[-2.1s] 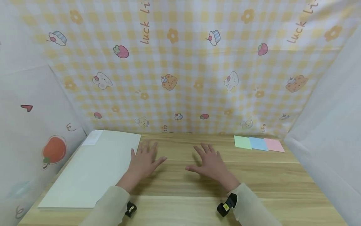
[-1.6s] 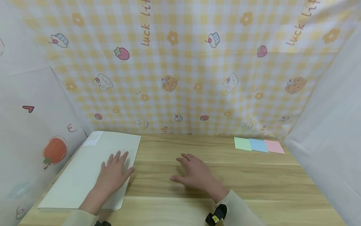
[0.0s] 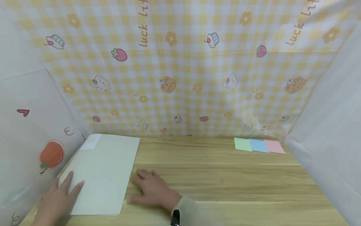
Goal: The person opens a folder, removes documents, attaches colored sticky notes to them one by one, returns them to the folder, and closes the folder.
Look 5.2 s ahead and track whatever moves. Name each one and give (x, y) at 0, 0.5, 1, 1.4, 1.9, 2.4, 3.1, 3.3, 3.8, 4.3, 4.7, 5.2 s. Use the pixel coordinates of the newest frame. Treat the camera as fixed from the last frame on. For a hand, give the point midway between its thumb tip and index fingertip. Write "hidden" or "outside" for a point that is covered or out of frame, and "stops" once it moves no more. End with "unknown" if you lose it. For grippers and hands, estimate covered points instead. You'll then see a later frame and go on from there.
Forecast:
pale cream clip folder: (96, 171) (97, 171) (98, 171) (103, 172) (114, 173) (126, 174) (144, 173) (150, 172) (168, 170) (182, 169) (185, 168) (185, 168)
left hand: (71, 179) (72, 179) (74, 179) (80, 181) (90, 182) (105, 182) (125, 181) (131, 181) (152, 181) (168, 182) (172, 181) (188, 193)
right hand: (125, 190) (112, 192) (110, 195) (117, 195) (129, 196) (143, 196) (161, 195) (168, 195) (187, 194) (203, 191) (207, 191) (212, 176)

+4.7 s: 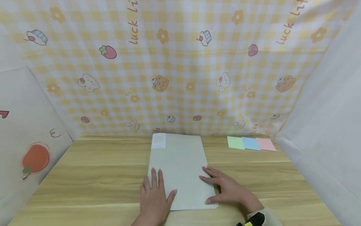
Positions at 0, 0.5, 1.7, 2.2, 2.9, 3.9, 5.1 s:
pale cream clip folder: (179, 169) (179, 169) (178, 165) (173, 166) (154, 172) (139, 172) (141, 173)
left hand: (166, 182) (181, 194) (174, 185) (160, 183) (122, 184) (108, 178) (112, 181)
right hand: (201, 191) (206, 176) (200, 187) stops

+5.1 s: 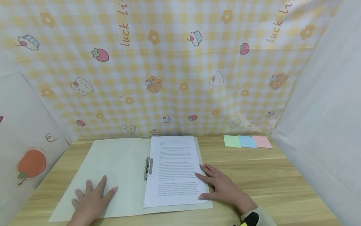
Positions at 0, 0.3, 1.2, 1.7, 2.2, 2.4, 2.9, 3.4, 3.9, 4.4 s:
left hand: (108, 183) (111, 182) (136, 178) (139, 184) (143, 188) (144, 189) (146, 190) (147, 189) (141, 182) (141, 170)

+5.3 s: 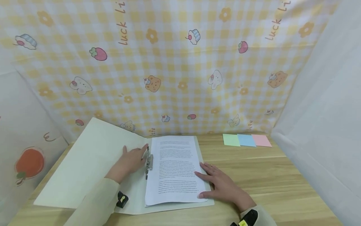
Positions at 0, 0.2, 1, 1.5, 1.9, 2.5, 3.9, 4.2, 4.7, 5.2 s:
pale cream clip folder: (135, 173) (135, 173) (136, 174) (137, 173) (137, 173) (134, 173) (104, 175) (95, 176) (86, 175) (85, 175)
stack of printed documents: (175, 168) (175, 168) (175, 168) (176, 170) (177, 170) (185, 169) (189, 168) stops
left hand: (143, 153) (145, 153) (146, 155) (146, 175) (144, 194) (142, 198) (105, 201) (95, 202) (85, 200) (87, 198)

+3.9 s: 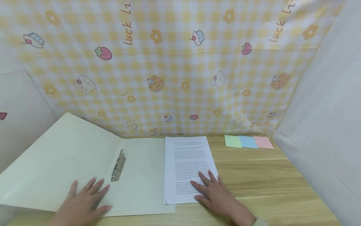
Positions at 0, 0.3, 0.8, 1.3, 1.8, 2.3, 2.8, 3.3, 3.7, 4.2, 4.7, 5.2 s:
pale cream clip folder: (106, 173) (98, 173) (88, 173) (87, 173) (88, 172) (88, 172) (84, 172) stops
left hand: (106, 199) (97, 199) (87, 197) (89, 196) (99, 193) (125, 197) (117, 198) (116, 197) (141, 184) (174, 171) (176, 176) unknown

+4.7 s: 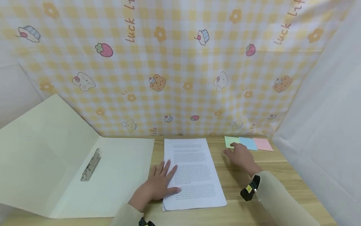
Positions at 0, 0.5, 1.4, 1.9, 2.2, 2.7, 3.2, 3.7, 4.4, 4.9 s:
stack of printed documents: (190, 171) (189, 172) (188, 172) hidden hidden hidden (189, 172) (188, 173) (186, 174) (184, 176)
green sticky note pad: (232, 143) (232, 143) (231, 147) (231, 147) (230, 148) (230, 148) (230, 151) (229, 156) (220, 157) (212, 163)
right hand: (226, 149) (225, 146) (229, 147) (229, 147) (229, 147) (231, 148) (231, 150) (227, 152) (218, 145) (211, 147)

